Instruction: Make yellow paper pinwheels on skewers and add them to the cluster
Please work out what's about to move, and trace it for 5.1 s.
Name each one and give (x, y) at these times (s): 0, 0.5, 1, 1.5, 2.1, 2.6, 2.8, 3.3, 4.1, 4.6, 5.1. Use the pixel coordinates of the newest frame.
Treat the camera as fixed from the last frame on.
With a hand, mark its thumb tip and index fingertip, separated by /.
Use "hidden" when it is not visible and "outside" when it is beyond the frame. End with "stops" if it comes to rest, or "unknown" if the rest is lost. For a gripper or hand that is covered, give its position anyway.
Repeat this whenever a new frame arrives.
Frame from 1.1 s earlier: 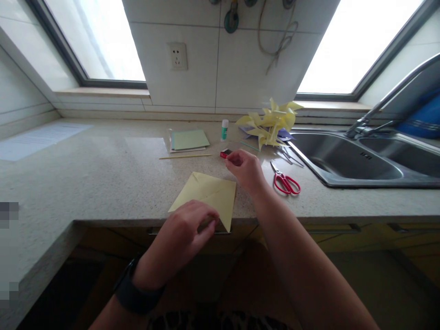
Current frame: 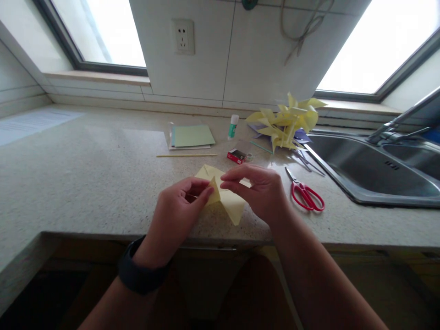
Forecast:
yellow pinwheel paper: (221, 193) (209, 192) (207, 191) (207, 192) (209, 196) (213, 198) (212, 199) (222, 206) (225, 211) (229, 221) (228, 213)
small metal thumbtack: hidden (214, 185) (212, 188) hidden hidden (216, 190) (213, 190) (219, 198) (222, 209) (224, 214) (224, 217)
left hand: (215, 189)/(212, 187) (211, 189)/(210, 188) (211, 190)/(210, 189) (210, 192)/(211, 191) (209, 194)/(212, 193) (208, 195)/(211, 196) (207, 197)/(208, 199) (213, 204)/(213, 207) (214, 213)/(215, 215) (216, 218)/(218, 219) (217, 218)/(220, 220)
right hand: (220, 186)/(223, 182) (216, 187)/(215, 186) (218, 186)/(212, 193) (216, 189)/(212, 192) (212, 194)/(220, 189) (220, 183)/(221, 185) (259, 166)/(256, 174) (248, 204)/(255, 204) (243, 205)/(251, 192) (243, 202)/(237, 203) (232, 201)/(228, 203)

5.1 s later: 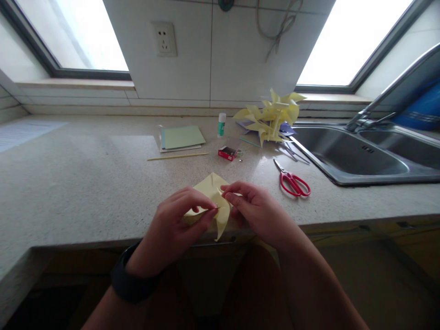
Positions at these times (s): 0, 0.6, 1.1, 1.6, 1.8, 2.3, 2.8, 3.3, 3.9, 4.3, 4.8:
yellow pinwheel paper: (217, 202) (218, 208) (219, 205) (221, 205) (220, 205) (220, 206) (220, 204) (224, 197) (228, 202) (227, 202) (229, 207)
left hand: (211, 211)/(213, 212) (212, 212)/(213, 212) (215, 213)/(217, 213) (217, 213)/(218, 213) (217, 215)/(218, 215) (217, 211)/(217, 201) (217, 211)/(217, 211) (218, 213)/(222, 213) stops
right hand: (224, 194)/(220, 197) (222, 200)/(222, 194) (223, 205)/(227, 198) (224, 211)/(228, 203) (224, 211)/(228, 203) (226, 213)/(228, 205) (225, 213)/(228, 207) (243, 174)/(242, 172) (234, 173)/(239, 171) (238, 189)/(244, 188) (236, 204)/(242, 201)

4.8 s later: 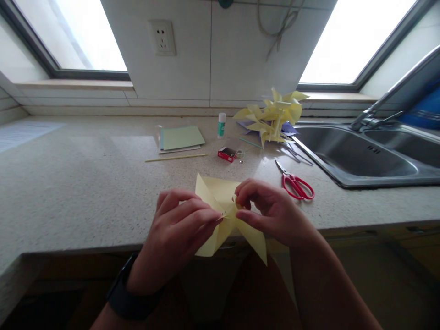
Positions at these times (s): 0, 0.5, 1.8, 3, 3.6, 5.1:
yellow pinwheel paper: (228, 213) (228, 216) (225, 209) (223, 210) (229, 211) (222, 195)
left hand: (214, 218)/(219, 218) (217, 221)/(220, 219) (216, 222)/(219, 223) (218, 224)/(219, 218) (221, 228)/(220, 231) (203, 207)/(212, 206)
right hand: (235, 210)/(241, 207) (234, 207)/(234, 206) (233, 217)/(234, 215) (231, 223)/(232, 224) (226, 174)/(228, 166) (237, 185)/(234, 177)

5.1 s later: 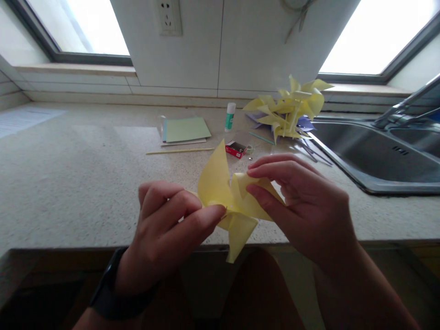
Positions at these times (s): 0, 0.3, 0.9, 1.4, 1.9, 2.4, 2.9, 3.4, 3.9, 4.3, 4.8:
yellow pinwheel paper: (232, 200) (230, 203) (223, 202) (220, 205) (218, 202) (216, 199) (214, 195) (210, 180) (212, 186) (218, 187) (230, 195)
left hand: (209, 211)/(219, 212) (211, 209)/(216, 211) (209, 210)/(212, 211) (210, 211)/(211, 211) (207, 205)/(206, 205) (208, 201)/(208, 196) (205, 200)/(203, 203) (195, 196)/(192, 200) (198, 201)/(197, 207) (203, 208)/(173, 183) (216, 225)/(210, 197)
right hand: (251, 187)/(249, 178) (241, 193)/(242, 183) (231, 197)/(233, 198) (225, 203)/(226, 204) (224, 204)/(225, 206) (225, 207)/(222, 211) (226, 209)/(224, 193) (236, 200)/(239, 188) (224, 205)/(220, 202) (232, 203)/(231, 199) (231, 207)/(234, 190)

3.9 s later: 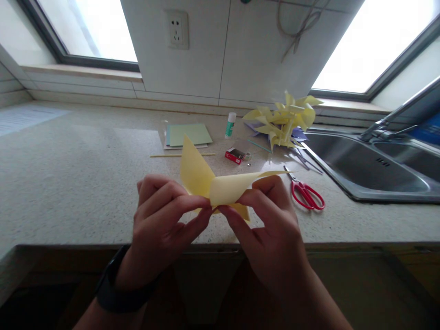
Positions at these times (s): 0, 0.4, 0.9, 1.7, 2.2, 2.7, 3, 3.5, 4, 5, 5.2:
yellow pinwheel paper: (219, 188) (224, 189) (233, 197) (228, 204) (229, 213) (228, 214) (226, 212) (218, 206) (225, 226) (256, 146) (250, 130)
thin yellow skewer: (179, 155) (179, 155) (179, 155) (179, 155) (179, 155) (179, 155) (179, 155) (179, 155) (179, 155) (192, 152) (188, 149)
left hand: (205, 201)/(206, 206) (210, 208)/(189, 184) (221, 223)/(216, 197) (210, 216)/(211, 201) (210, 219)/(206, 207) (210, 220)/(207, 206) (213, 222)/(210, 204) (215, 220)/(208, 210) (210, 226)/(207, 219) (192, 152)/(193, 146) (188, 146)/(188, 143)
right hand: (229, 205)/(226, 202) (236, 204)/(236, 200) (234, 208)/(237, 192) (228, 205)/(230, 195) (229, 209)/(231, 198) (227, 213)/(227, 199) (226, 212)/(226, 201) (225, 213)/(268, 192) (218, 224)/(218, 217) (268, 138)/(253, 141) (251, 132)/(247, 127)

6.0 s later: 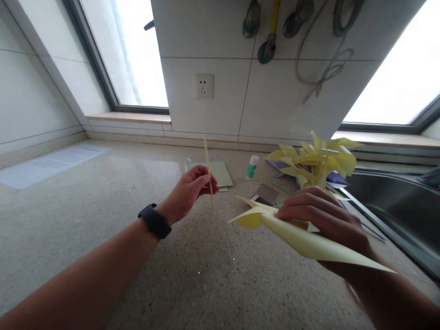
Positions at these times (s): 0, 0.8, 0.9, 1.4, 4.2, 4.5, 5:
yellow pinwheel paper: (282, 225) (286, 241) (285, 240) (283, 240) (281, 247) stops
thin yellow skewer: (210, 177) (239, 176) (241, 180) (264, 208) (258, 213) stops
small metal thumbtack: hidden hidden hidden (273, 221) (265, 222) stops
left hand: (211, 175)/(212, 175) (231, 185)/(237, 185) (231, 188)/(239, 187) (235, 211)/(254, 204) (247, 223)/(263, 222) stops
right hand: (295, 233)/(281, 222) (282, 228)/(277, 229) (281, 228)/(278, 228) (291, 226)/(280, 224) (280, 230)/(268, 229) (279, 231)/(268, 230) (278, 226)/(267, 229)

